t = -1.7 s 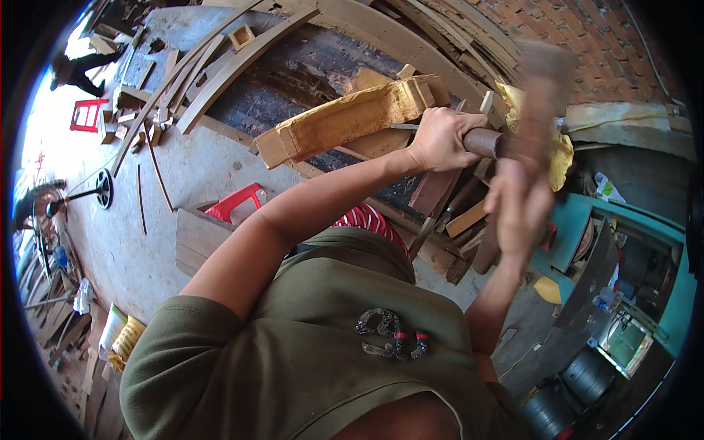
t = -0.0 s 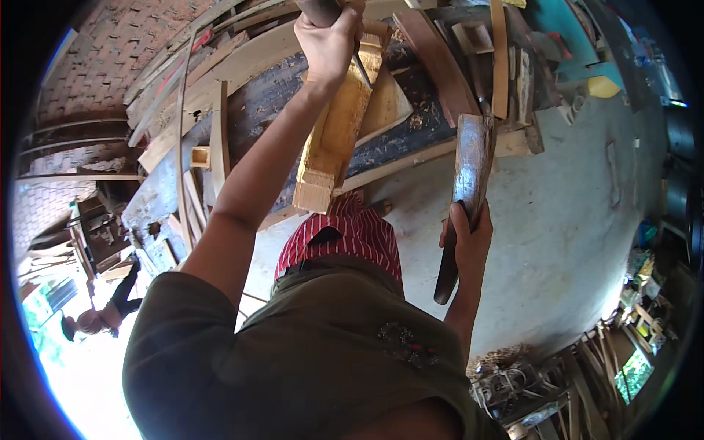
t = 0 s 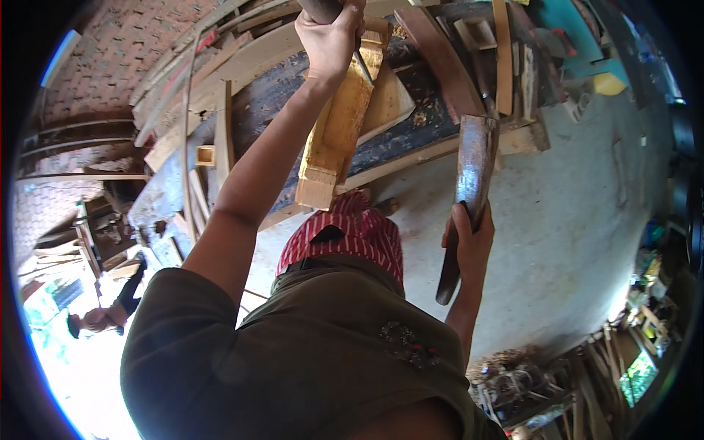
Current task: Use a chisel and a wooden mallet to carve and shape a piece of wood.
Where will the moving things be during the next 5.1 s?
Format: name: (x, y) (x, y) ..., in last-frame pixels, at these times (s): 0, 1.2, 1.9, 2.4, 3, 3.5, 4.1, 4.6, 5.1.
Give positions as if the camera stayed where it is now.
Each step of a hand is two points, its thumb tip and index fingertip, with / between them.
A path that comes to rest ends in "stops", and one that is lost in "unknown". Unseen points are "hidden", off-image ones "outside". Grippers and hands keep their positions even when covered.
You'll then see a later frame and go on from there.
chisel with dark wooden handle: (332, 20) (383, 7) outside outside (419, 26) (424, 82) (414, 3) (435, 20) (417, 6)
dark wooden club mallet: (470, 198) (469, 235) (383, 177) (364, 178) (395, 179) (503, 71) (419, 164) (496, 73) (438, 39)
left hand: (353, 2)/(342, 9) outside outside outside/(388, 1) (448, 34)/(433, 36) (444, 91)/(438, 71) (443, 17)/(438, 20) (467, 30)/(454, 32) (445, 8)/(436, 6)
right hand: (459, 204)/(461, 206) (463, 240)/(464, 226) (366, 165)/(385, 169) (345, 169)/(368, 171) (381, 166)/(398, 177) (457, 57)/(512, 99) (405, 154)/(422, 161) outside/(571, 4) (392, 21)/(447, 33)

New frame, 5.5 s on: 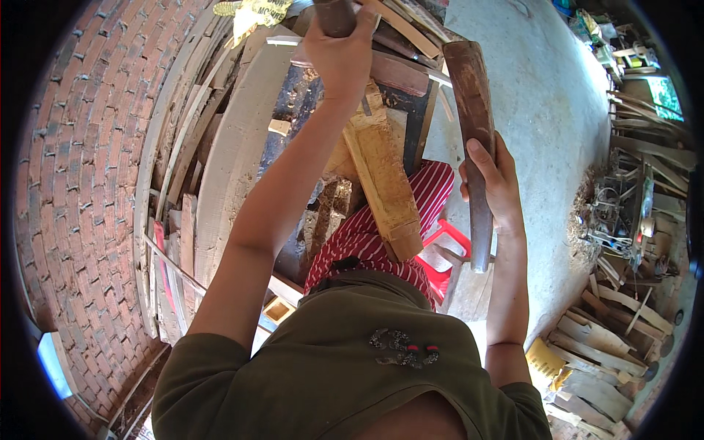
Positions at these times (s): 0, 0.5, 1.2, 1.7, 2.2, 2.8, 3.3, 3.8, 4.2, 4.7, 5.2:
chisel with dark wooden handle: (341, 26) (399, 40) (372, 44) (348, 47) (419, 72) (350, 39) (389, 57) (310, 45) (332, 45) (392, 68) (335, 61)
dark wooden club mallet: (477, 143) (557, 80) (498, 87) (489, 146) (530, 87) (477, 132) (479, 54) (454, 115) (476, 125) (491, 120) (423, 184)
left hand: (366, 11)/(354, 17) (427, 27)/(409, 23) (392, 35)/(382, 38) (374, 30)/(363, 41) (446, 69)/(427, 55) (384, 27)/(371, 39) (421, 54)/(404, 44) (336, 22)/(328, 29) (354, 26)/(342, 37) (424, 64)/(407, 52) (360, 43)/(348, 54)
right hand: (471, 139)/(468, 133) (579, 1)/(537, 17) (469, 90)/(476, 80) (479, 143)/(477, 143) (505, 65)/(495, 47) (468, 130)/(466, 126) (453, 56)/(462, 37) (438, 110)/(439, 107) (464, 118)/(458, 121) (471, 121)/(473, 106) (410, 196)/(428, 169)

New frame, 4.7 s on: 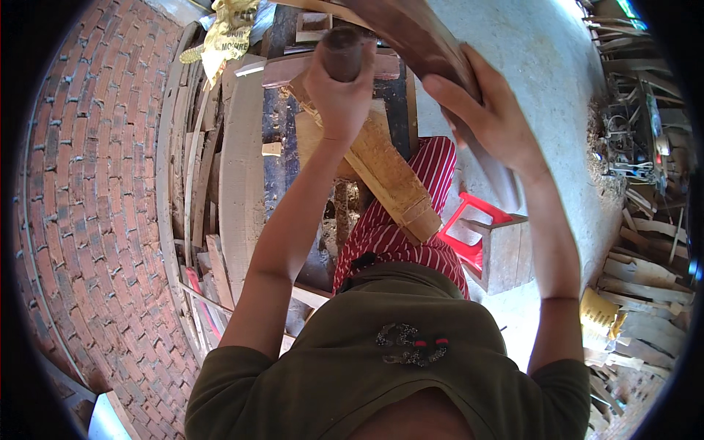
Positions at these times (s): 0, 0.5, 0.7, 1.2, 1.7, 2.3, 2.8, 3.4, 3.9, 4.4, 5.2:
chisel with dark wooden handle: (342, 64) (290, 76) (273, 69) (261, 80) (339, 95) (436, 134) (454, 178) (459, 149) (470, 164) (454, 148) (291, 187)
dark wooden club mallet: (451, 79) (421, 164) (405, 147) (422, 140) (458, 157) (527, 142) (528, 171) (558, 185) (535, 171) (535, 168) (408, 134)
yellow carved wooden workpiece: (372, 159) (372, 160) (363, 154) (347, 143) (333, 134) stops
left hand: (371, 48)/(352, 43) (306, 51)/(299, 66) (287, 41)/(283, 56) (277, 54)/(273, 66) (380, 85)/(368, 91) (474, 142)/(450, 119) (471, 176)/(467, 158) (483, 152)/(470, 134) (484, 165)/(480, 149) (480, 153)/(471, 140) (310, 177)/(305, 183)
right hand: (426, 88)/(431, 72) (411, 181)/(422, 149) (396, 167)/(408, 135) (408, 157)/(424, 132) (439, 160)/(452, 154) (512, 151)/(518, 138) (516, 205)/(529, 162) (543, 204)/(539, 171) (514, 205)/(536, 165) (520, 179)/(519, 161) (395, 124)/(390, 122)

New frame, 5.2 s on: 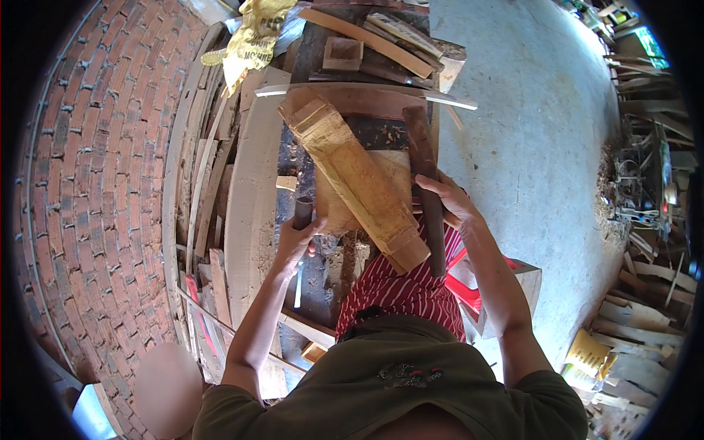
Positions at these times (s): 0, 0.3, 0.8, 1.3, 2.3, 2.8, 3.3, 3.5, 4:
chisel with dark wooden handle: (303, 224) (314, 214) (282, 175) (449, 150) (474, 184) (469, 138) (481, 148) (494, 165) (482, 170)
dark wooden club mallet: (428, 187) (420, 143) (438, 142) (523, 210) (534, 233) (556, 224) (574, 222) (601, 248) (559, 225)
yellow carved wooden workpiece: (354, 179) (356, 158) (356, 138) stops
flat tan wooden support block: (357, 192) (365, 165) (361, 152) stops
left hand: (323, 219)/(317, 221) (336, 200)/(328, 197) (301, 167)/(300, 163) (489, 152)/(465, 143) (492, 189)/(484, 178) (498, 132)/(480, 123) (511, 155)/(489, 136) (513, 174)/(501, 156) (500, 182)/(492, 165)
right hand: (416, 177)/(411, 169) (407, 145)/(410, 129) (422, 147)/(424, 137) (519, 203)/(513, 199) (515, 254)/(536, 226) (544, 241)/(536, 208) (561, 237)/(556, 202) (570, 245)/(574, 204) (538, 242)/(548, 210)

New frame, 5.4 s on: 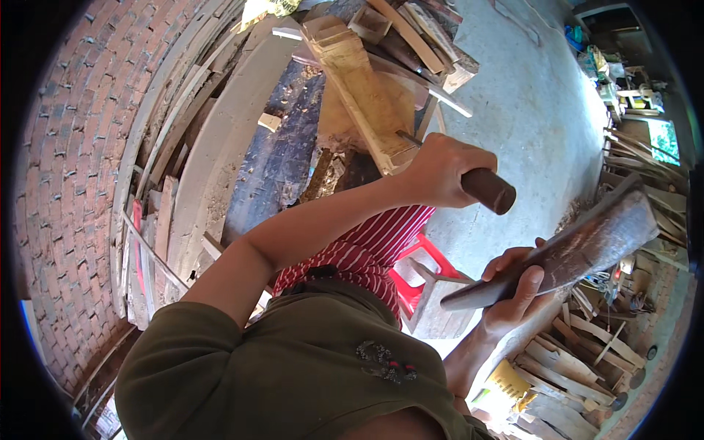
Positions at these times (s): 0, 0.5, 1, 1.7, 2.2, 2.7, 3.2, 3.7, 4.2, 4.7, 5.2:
chisel with dark wooden handle: (471, 180) (424, 62) (467, 171) (475, 146) (481, 173) (471, 195) (468, 147) (467, 186) (470, 152) (472, 170) (460, 102)
dark wooden club mallet: (556, 258) (517, 230) (519, 219) (524, 230) (562, 247) (554, 253) (535, 234) (554, 255) (540, 229) (527, 210) (519, 218)
left hand: (475, 191)/(480, 175) (459, 75)/(448, 74) (479, 180)/(482, 163) (494, 162)/(487, 145) (487, 181)/(489, 166) (476, 202)/(480, 191) (486, 161)/(480, 145) (471, 195)/(476, 182) (484, 170)/(481, 150) (479, 181)/(482, 164) (483, 120)/(474, 108)
right hand: (536, 264)/(543, 235) (504, 237)/(509, 222) (493, 230)/(513, 210) (509, 238)/(512, 223) (558, 254)/(554, 221) (514, 253)/(532, 232) (520, 243)/(525, 226) (537, 262)/(539, 232) (522, 237)/(521, 214) (502, 219)/(524, 195) (502, 224)/(508, 211)

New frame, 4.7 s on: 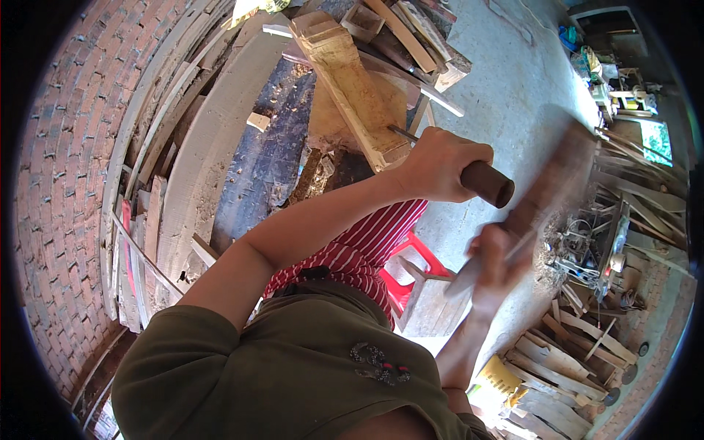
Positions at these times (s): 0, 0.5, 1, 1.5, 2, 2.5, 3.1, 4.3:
chisel with dark wooden handle: (469, 174) (458, 105) (475, 174) (467, 178) (464, 157) (461, 151) (462, 144) (463, 116)
dark wooden club mallet: (523, 218) (515, 225) (579, 292) (510, 217) (538, 247) (510, 212) (521, 227) (505, 223)
left hand: (475, 185)/(479, 169) (482, 124)/(473, 111) (485, 182)/(484, 168) (476, 186)/(475, 175) (473, 175)/(474, 156) (473, 166)/(474, 149) (481, 164)/(472, 144) (483, 134)/(478, 113)
right hand: (498, 227)/(520, 202) (497, 231)/(503, 217) (588, 310)/(572, 252) (489, 229)/(498, 217) (529, 252)/(519, 225) (489, 222)/(504, 204) (510, 232)/(506, 218) (490, 227)/(488, 220)

